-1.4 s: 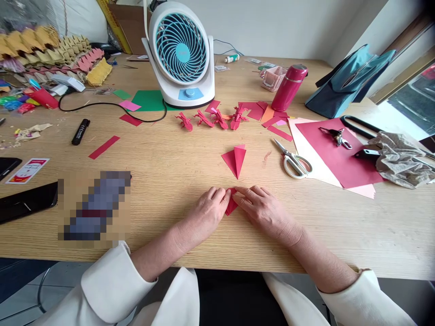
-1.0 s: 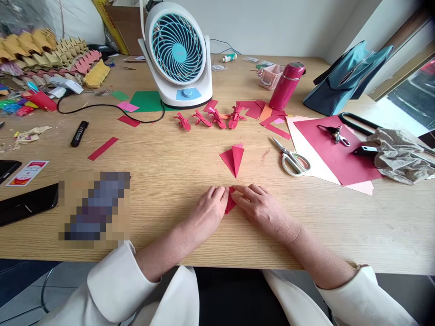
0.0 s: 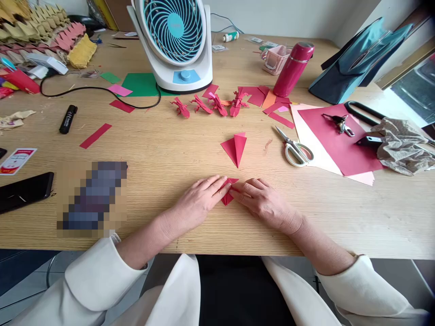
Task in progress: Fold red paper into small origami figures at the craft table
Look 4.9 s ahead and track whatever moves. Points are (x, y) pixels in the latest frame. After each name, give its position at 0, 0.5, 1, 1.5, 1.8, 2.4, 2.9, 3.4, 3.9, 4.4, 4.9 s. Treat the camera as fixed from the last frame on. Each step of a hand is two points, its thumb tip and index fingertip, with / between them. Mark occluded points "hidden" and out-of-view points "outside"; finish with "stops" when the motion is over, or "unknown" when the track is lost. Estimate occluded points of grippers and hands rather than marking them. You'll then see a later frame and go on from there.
small red origami piece: (229, 191) (228, 191) (228, 189) (227, 190) (229, 189) (228, 189) (233, 184) (217, 177) (220, 180) (221, 173) (218, 174)
left hand: (207, 198)/(231, 185) (220, 207)/(232, 184) (220, 208)/(229, 185) (221, 201)/(228, 184) (222, 197)/(229, 181) (225, 183)/(224, 183) (239, 175)/(230, 177) (222, 166)/(217, 169) (219, 164)/(215, 172) (218, 161)/(212, 170) (216, 159)/(211, 169)
right hand: (242, 199)/(228, 194) (242, 210)/(228, 198) (233, 217)/(221, 202) (231, 217)/(222, 204) (231, 217)/(222, 203) (231, 218)/(222, 203) (241, 185)/(241, 183) (220, 171)/(229, 178) (221, 176)/(228, 179) (216, 180)/(226, 183) (214, 182)/(223, 187)

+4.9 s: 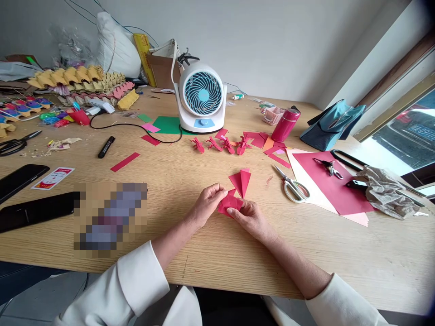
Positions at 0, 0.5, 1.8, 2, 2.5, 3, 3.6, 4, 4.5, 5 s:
left hand: (228, 190)/(224, 198) (228, 189)/(221, 201) (238, 199)/(233, 202) (237, 200)/(234, 202) (236, 202)/(235, 201) (236, 203)/(236, 200) (234, 206)/(233, 201) (233, 207)/(233, 194) stops
right hand: (227, 210)/(233, 216) (227, 212)/(231, 218) (237, 200)/(239, 213) (238, 200)/(240, 216) (242, 200)/(240, 196) (238, 208)/(235, 206) (239, 210)/(234, 208) (239, 211)/(235, 211) (239, 202)/(241, 206) (238, 200)/(242, 204)

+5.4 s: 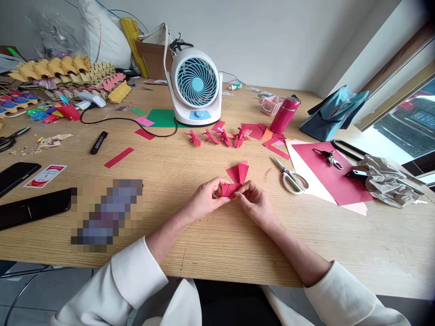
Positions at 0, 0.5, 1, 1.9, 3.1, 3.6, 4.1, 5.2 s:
left hand: (231, 200)/(230, 190) (231, 197)/(231, 186) (234, 195)/(236, 192) (234, 199)/(232, 193) (236, 200)/(230, 198) (233, 198)/(227, 199) (234, 200)/(224, 204) (226, 189)/(223, 192)
right hand: (236, 193)/(240, 196) (238, 190)/(242, 183) (232, 194)/(234, 199) (234, 191)/(237, 197) (233, 191)/(237, 198) (232, 193)/(235, 200) (233, 194)/(235, 200) (230, 201)/(237, 207)

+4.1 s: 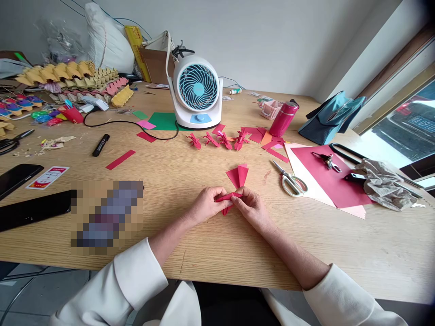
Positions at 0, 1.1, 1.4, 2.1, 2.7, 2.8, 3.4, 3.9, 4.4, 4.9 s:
left hand: (234, 202)/(224, 206) (226, 191)/(223, 194) (224, 192)/(224, 196) (230, 192)/(225, 198) (230, 189)/(224, 196) (230, 190)/(226, 196) (226, 188)/(222, 195) (226, 187)/(220, 194) (232, 195)/(228, 197) (231, 195)/(225, 199)
right hand: (232, 196)/(235, 202) (230, 203)/(236, 209) (230, 205)/(238, 210) (229, 201)/(235, 207) (230, 199)/(234, 203) (230, 199)/(234, 203) (231, 198)/(237, 204) stops

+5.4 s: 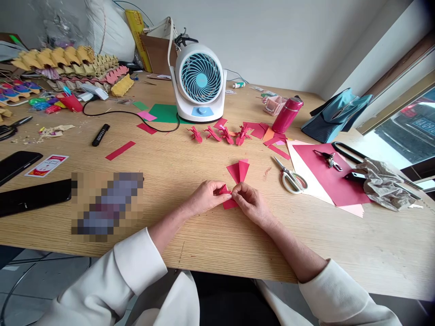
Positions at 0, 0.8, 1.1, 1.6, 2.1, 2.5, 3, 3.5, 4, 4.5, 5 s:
small red origami piece: (227, 196) (223, 191) (226, 192) (224, 190) (226, 189) (225, 188) (226, 186) (228, 186) (227, 185) stops
left hand: (233, 195)/(224, 200) (230, 186)/(227, 189) (231, 194)/(229, 191) (231, 195)/(227, 191) (231, 194)/(227, 189) (231, 194)/(229, 190) (233, 194)/(229, 192) (231, 192)/(230, 189) (234, 191)/(226, 189) (233, 190)/(227, 188) (230, 193)/(227, 186)
right hand: (232, 193)/(234, 198) (234, 198)/(227, 197) (237, 198)/(230, 198) (236, 198)/(230, 200) (235, 198)/(232, 199) (232, 195)/(236, 197) (232, 194)/(236, 193) (234, 191)/(237, 186) (232, 191)/(235, 191) (234, 189)/(236, 195) (233, 189)/(234, 196)

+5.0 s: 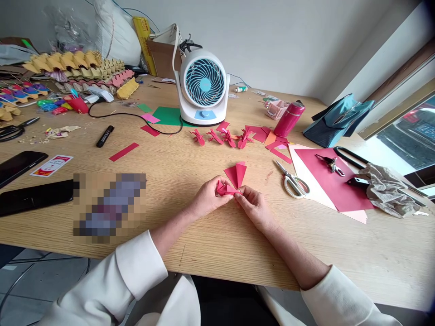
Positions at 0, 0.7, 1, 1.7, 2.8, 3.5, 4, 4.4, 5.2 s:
small red origami piece: (226, 189) (232, 186) (231, 184) (231, 187) (228, 188) (230, 192) (230, 191) (231, 189) (234, 193)
left hand: (232, 196)/(229, 189) (233, 192)/(228, 191) (231, 188)/(230, 187) (233, 191)/(229, 192) (231, 188)/(225, 192) (233, 188)/(225, 194) (230, 186)/(222, 196) (237, 194)/(232, 195) (230, 182)/(234, 192)
right hand: (235, 192)/(237, 199) (235, 193)/(237, 201) (234, 195)/(237, 203) (234, 194)/(238, 205) (231, 200)/(238, 213) (229, 202)/(237, 213) (229, 203)/(240, 214) (230, 201)/(242, 211) (240, 191)/(243, 193)

